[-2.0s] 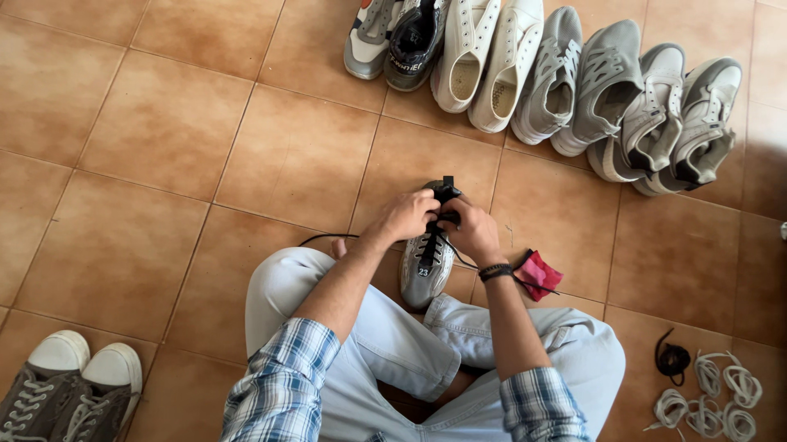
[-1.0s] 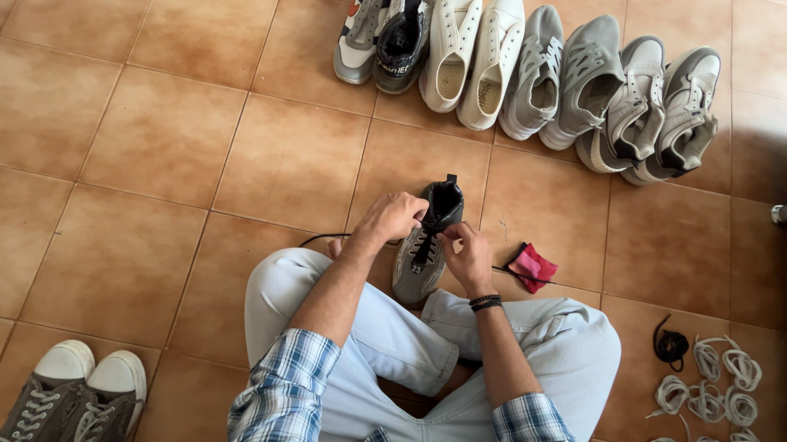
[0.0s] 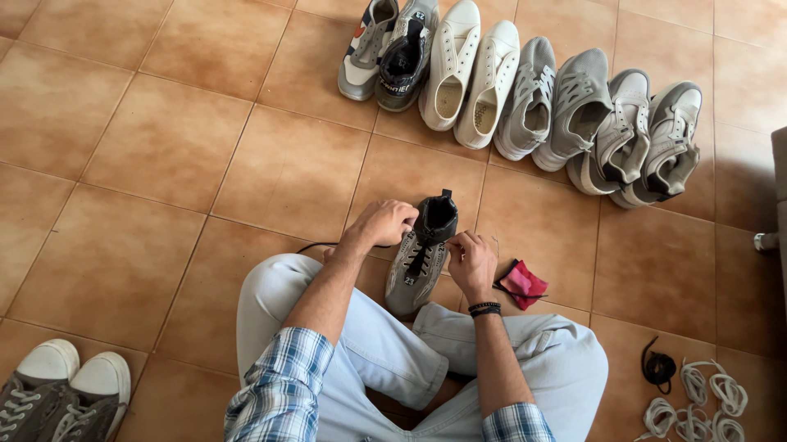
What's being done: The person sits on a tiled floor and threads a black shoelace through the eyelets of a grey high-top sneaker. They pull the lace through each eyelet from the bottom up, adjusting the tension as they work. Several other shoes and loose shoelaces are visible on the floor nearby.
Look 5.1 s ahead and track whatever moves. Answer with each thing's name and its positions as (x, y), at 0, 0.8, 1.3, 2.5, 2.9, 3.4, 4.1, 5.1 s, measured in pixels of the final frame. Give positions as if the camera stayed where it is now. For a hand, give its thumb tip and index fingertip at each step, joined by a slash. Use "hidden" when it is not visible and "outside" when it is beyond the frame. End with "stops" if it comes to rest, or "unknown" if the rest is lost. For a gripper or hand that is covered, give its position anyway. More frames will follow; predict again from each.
black shoelace: (424, 249) (433, 244) (437, 237) stops
left hand: (408, 229)/(405, 227) (433, 239)/(430, 237) (435, 228)/(437, 228) (436, 235)/(434, 231) (434, 238)/(426, 222) (434, 240)/(438, 227) (441, 230)/(432, 224) (446, 225)/(443, 225)
right hand: (450, 244)/(452, 246) (451, 243)/(447, 248) (461, 228)/(456, 230) (449, 230)/(444, 227) (446, 233)/(441, 228) (447, 230)/(442, 227) (444, 232)/(459, 224) (445, 232)/(448, 225)

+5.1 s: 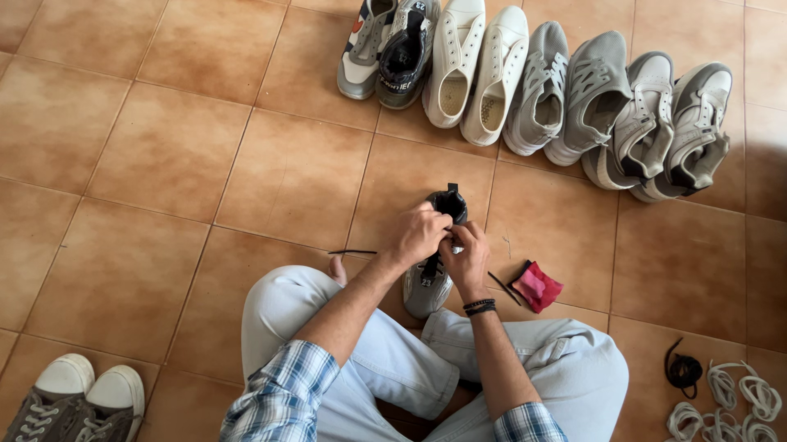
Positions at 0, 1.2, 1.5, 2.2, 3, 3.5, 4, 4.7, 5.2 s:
grey and black high-top sneaker: (433, 255) (431, 243) (432, 240) (430, 245) (439, 258) (450, 261) (450, 261) (454, 257) (445, 257)
black shoelace: (440, 246) (439, 232) (440, 233) (432, 236) (437, 254) (445, 257) stops
left hand: (446, 230)/(443, 230) (444, 211)/(432, 212) (441, 213)/(436, 213) (430, 201)/(421, 201) (421, 252)/(419, 248) (418, 244)/(417, 243) (417, 245)/(415, 240) (416, 240)/(412, 236) (411, 234)/(408, 234)
right hand: (446, 237)/(448, 230) (443, 220)/(442, 225) (443, 221)/(446, 227) (439, 245)/(445, 249) (448, 262)/(453, 254) (456, 260)/(457, 258) (460, 257)/(460, 252) (469, 262)/(468, 245) (471, 262)/(477, 257)

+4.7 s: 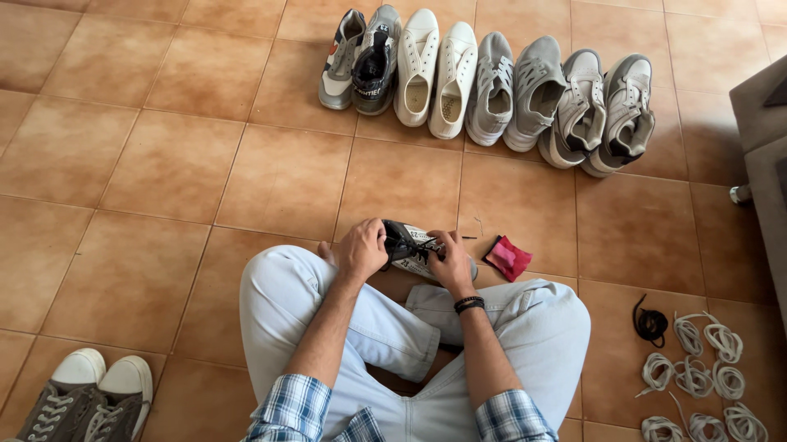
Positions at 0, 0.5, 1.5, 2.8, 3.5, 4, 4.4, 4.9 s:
left hand: (384, 236)/(380, 232) (380, 232)/(377, 232) (361, 210)/(357, 211) (372, 232)/(378, 229) (384, 228)/(389, 227) (371, 224)/(368, 224) stops
right hand: (433, 252)/(431, 237) (436, 252)/(440, 246) (438, 251)/(443, 247) (457, 250)/(454, 243) (455, 246)/(453, 238) (454, 254)/(454, 246) (456, 252)/(457, 246) (469, 257)/(461, 236)

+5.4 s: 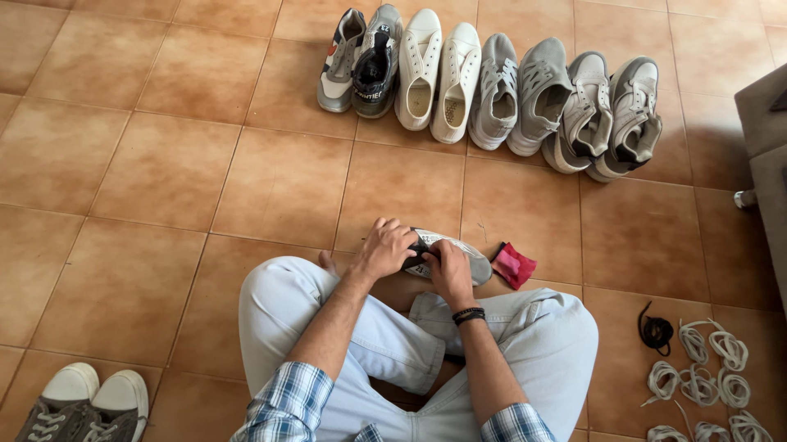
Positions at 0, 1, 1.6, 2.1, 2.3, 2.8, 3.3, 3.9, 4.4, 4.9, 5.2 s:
black shoelace: (423, 250) (438, 248) (439, 246) (441, 246) (438, 245) (435, 250) (446, 254) (446, 251) stops
left hand: (416, 253)/(413, 242) (392, 227)/(393, 224) (384, 221)/(380, 200) (376, 220)/(371, 205) (375, 218)/(375, 199) (414, 237)/(422, 232) (415, 234)/(421, 233) (403, 235)/(397, 237) (392, 228)/(389, 232) (388, 224)/(383, 226) (386, 223)/(381, 226)
right hand: (425, 254)/(435, 251) (484, 253)/(480, 248) (484, 261)/(485, 258) (484, 256)/(483, 255) (495, 254)/(493, 246) (444, 257)/(448, 253) (468, 256)/(464, 254) (483, 260)/(484, 258) stops

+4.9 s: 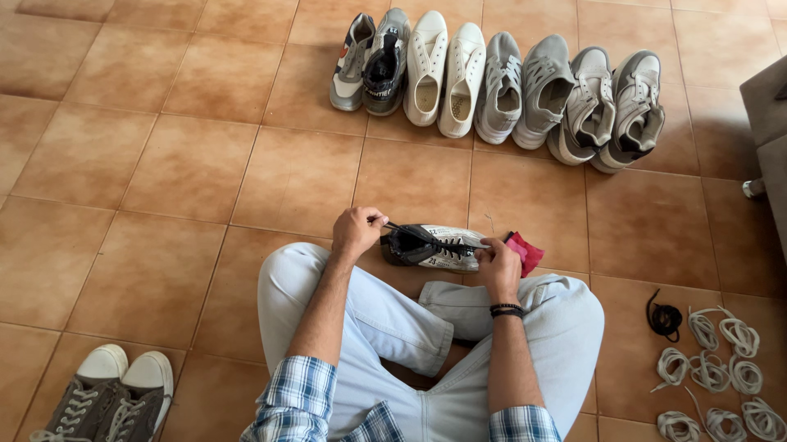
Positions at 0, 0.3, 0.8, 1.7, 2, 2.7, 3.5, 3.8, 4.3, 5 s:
left hand: (386, 217)/(382, 219) (385, 216)/(380, 219) (380, 214)/(375, 218) (377, 220)/(378, 218) (380, 225)/(381, 227) (380, 222)/(380, 222) (379, 224)/(378, 224) (383, 222)/(376, 227) (386, 231)/(382, 228) (374, 230)/(370, 234)
right hand: (480, 252)/(483, 243) (481, 251)/(480, 246) (481, 251)/(483, 249) (478, 248)/(478, 239) (447, 243)/(451, 237) (465, 239)/(470, 243) (477, 242)/(477, 243) (481, 247)/(479, 246) (485, 249)/(484, 246) (473, 252)/(473, 254)

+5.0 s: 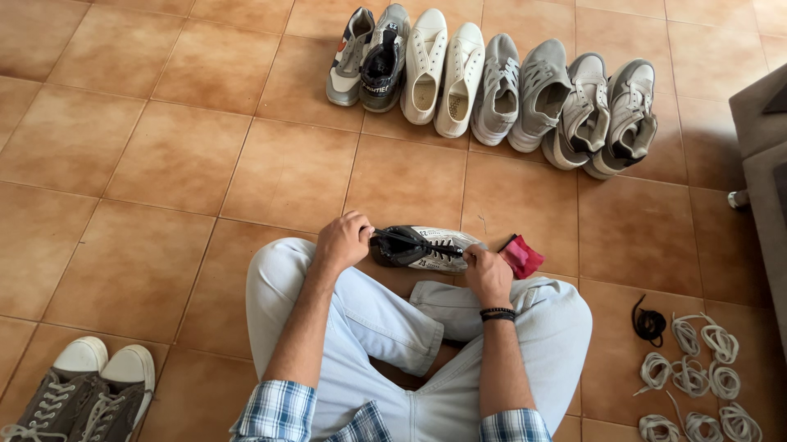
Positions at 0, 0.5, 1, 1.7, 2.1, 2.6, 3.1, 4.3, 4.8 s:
left hand: (370, 227)/(365, 231) (398, 210)/(405, 217) (429, 219)/(431, 229) (433, 244)/(434, 240) (433, 252)/(428, 242) (429, 244)/(429, 238) (430, 233)/(424, 234) (425, 234)/(421, 230) (434, 237)/(422, 233)
right hand: (468, 253)/(467, 255) (465, 241)/(455, 248) (456, 235)/(440, 242) (445, 244)/(445, 236) (441, 248)/(441, 241) (428, 242)/(432, 231) (448, 233)/(448, 228) (426, 239)/(428, 231) (434, 248)/(431, 240)

